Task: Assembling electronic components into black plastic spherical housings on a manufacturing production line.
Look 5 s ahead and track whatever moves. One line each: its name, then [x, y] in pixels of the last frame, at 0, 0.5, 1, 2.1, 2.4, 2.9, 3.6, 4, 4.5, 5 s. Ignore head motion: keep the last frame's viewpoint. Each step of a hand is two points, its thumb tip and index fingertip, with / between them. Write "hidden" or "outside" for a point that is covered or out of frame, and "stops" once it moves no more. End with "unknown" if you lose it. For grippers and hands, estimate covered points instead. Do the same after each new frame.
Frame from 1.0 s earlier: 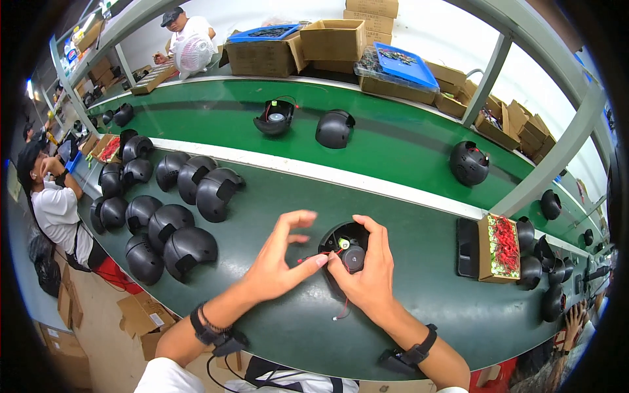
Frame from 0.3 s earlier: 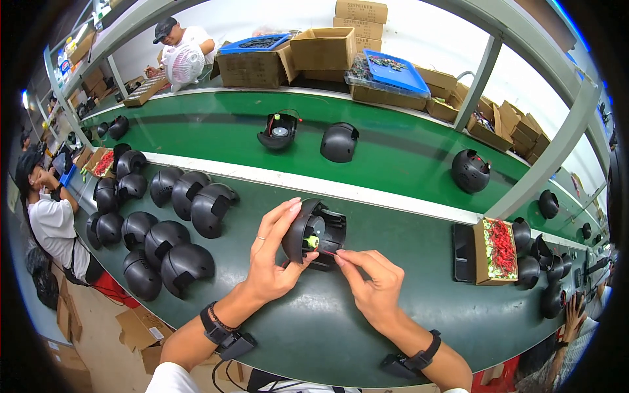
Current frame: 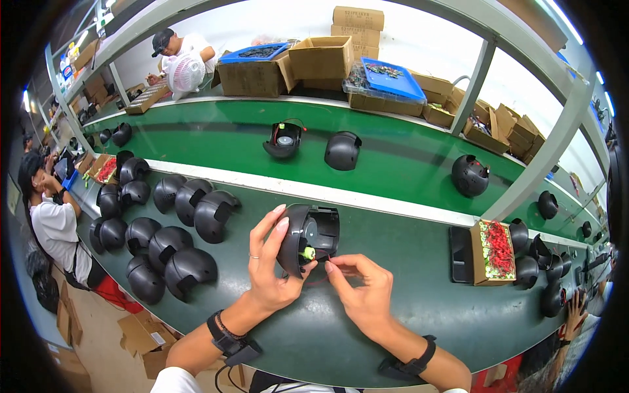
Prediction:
black housing half with speaker and wires: [309, 239] [299, 253] [259, 241] [317, 266] [319, 267] [355, 230] [423, 154] stops
black plastic cover shell: [343, 150] [343, 150] [343, 150] [344, 272] [343, 271] [374, 233] [434, 156] stops
black housing half with speaker and wires: [283, 140] [283, 140] [283, 140] [283, 140] [283, 140] [283, 140] [329, 204] [339, 281] [335, 276] [319, 286]
left hand: [315, 260]/[288, 219] [287, 242]/[266, 216] [264, 227]/[280, 230] [332, 268]/[339, 245] [327, 259]/[343, 246] [330, 210]/[332, 203] [321, 236]/[296, 206] [315, 267]/[313, 250] [345, 326]/[341, 316] [289, 282]/[293, 270]
right hand: [329, 266]/[333, 260] [312, 280]/[316, 273] [346, 284]/[326, 264] [348, 260]/[351, 249] [357, 257]/[355, 245] [346, 271]/[388, 208] [318, 233]/[370, 175] [328, 289]/[355, 231] [322, 283]/[359, 235] [317, 295]/[339, 242]

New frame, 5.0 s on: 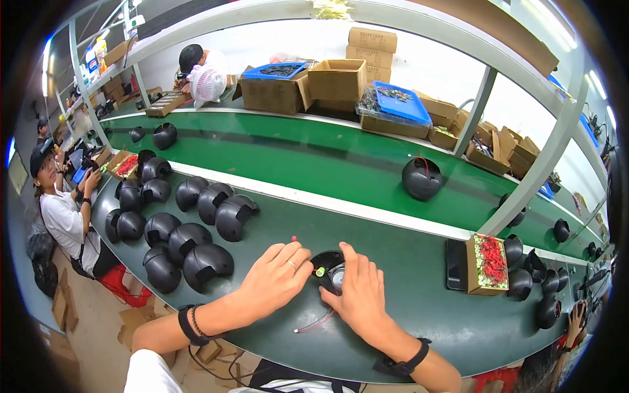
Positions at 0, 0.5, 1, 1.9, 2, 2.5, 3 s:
black housing half with speaker and wires: [330, 273] [329, 270] [332, 263] [340, 240] [337, 237] [321, 237] [258, 273]
left hand: [301, 278]/[305, 267] [314, 281]/[313, 278] [318, 285]/[320, 280] [331, 254]/[322, 214] [328, 255]/[318, 213] [327, 258]/[297, 223] [253, 264]/[266, 254]
right hand: [324, 293]/[346, 246] [326, 290]/[341, 250] [330, 281]/[351, 244] [350, 271]/[364, 247] [350, 267]/[358, 254] [334, 266]/[340, 262] [270, 332]/[279, 330]

